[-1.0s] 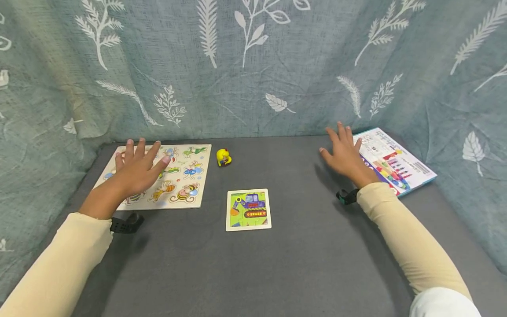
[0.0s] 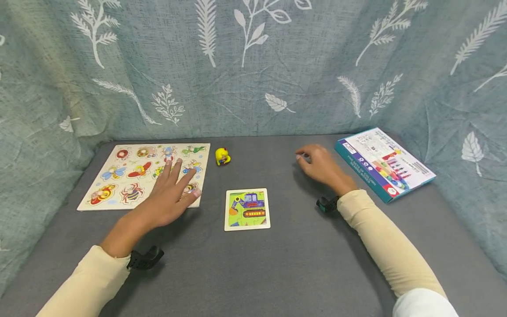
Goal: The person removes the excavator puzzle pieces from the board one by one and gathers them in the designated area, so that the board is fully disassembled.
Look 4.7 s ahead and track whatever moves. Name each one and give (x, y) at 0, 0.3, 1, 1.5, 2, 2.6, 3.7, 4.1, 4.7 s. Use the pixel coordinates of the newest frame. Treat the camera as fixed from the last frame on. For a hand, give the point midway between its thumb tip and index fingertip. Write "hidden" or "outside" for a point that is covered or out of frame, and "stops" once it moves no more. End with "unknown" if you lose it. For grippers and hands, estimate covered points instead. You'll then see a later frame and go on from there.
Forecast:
left hand: (190, 179) (202, 190) (221, 215) (229, 213) (234, 212) (236, 212) (235, 211) (235, 211) (239, 208)
right hand: (285, 155) (277, 157) (261, 167) (254, 172) (248, 172) (238, 178) (230, 187) stops

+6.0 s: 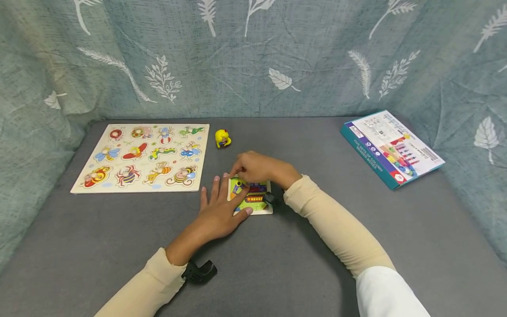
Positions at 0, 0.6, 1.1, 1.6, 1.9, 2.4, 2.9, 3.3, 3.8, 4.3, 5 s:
green corner puzzle piece with excavator arm: (236, 184) (236, 184) (236, 184) (236, 184) (236, 184) (236, 184) (236, 184) (235, 182) (235, 181) (236, 179) (249, 165)
right hand: (225, 175) (224, 174) (224, 174) (225, 173) (227, 173) (229, 173) (230, 173) (227, 183) (227, 180) (225, 173) (238, 158)

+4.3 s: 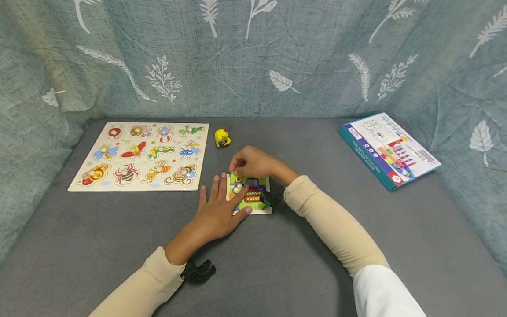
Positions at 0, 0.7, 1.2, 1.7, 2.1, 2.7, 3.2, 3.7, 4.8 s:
green corner puzzle piece with excavator arm: (236, 179) (249, 165) (261, 161) (274, 162) (279, 164) (279, 164) (279, 166) (279, 166) hidden
right hand: (225, 173) (238, 158) (250, 154) (262, 156) (267, 159) (266, 159) (263, 152) (253, 153) (237, 169)

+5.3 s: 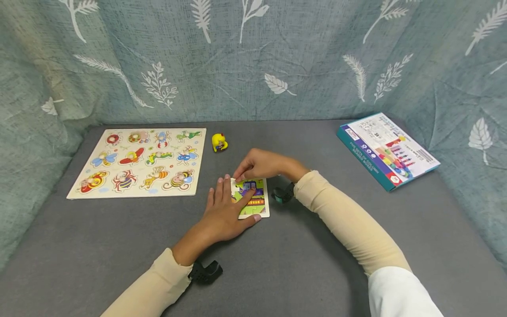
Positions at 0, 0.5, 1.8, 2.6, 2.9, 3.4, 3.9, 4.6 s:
green and purple puzzle piece with cab front: (246, 185) (246, 185) (246, 185) (246, 184) (246, 184) (247, 181) (254, 175) (269, 169)
right hand: (229, 178) (227, 180) (228, 175) (231, 177) (232, 179) (233, 174) (241, 170) (254, 164)

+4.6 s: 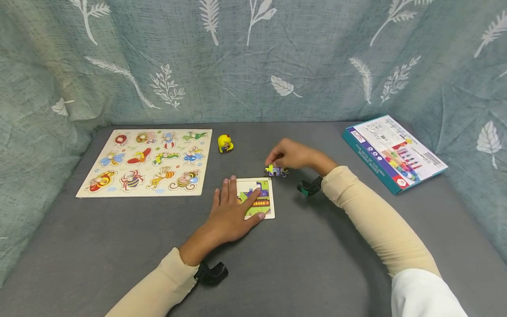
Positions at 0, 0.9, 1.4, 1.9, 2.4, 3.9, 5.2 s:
green and purple puzzle piece with cab front: (274, 170) (295, 168) (295, 168) (295, 168) (297, 168) hidden hidden
right hand: (260, 165) (281, 164) (281, 164) (283, 163) (281, 159) (260, 164) (249, 172)

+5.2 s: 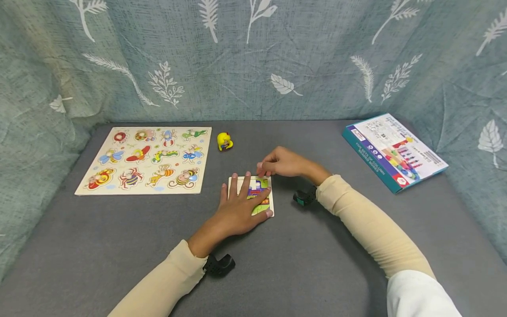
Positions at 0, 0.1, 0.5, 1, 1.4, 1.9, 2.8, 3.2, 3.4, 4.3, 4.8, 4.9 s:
green corner puzzle piece with purple cab rear: (264, 183) (264, 183) (264, 183) (264, 183) (264, 183) (264, 183) (263, 183) (263, 183) (263, 182) (272, 174) (277, 174) (278, 175)
right hand: (249, 171) (248, 171) (247, 175) (245, 177) (243, 177) (244, 177) (246, 174) (250, 178) (250, 178) (259, 167) (264, 166) (265, 167)

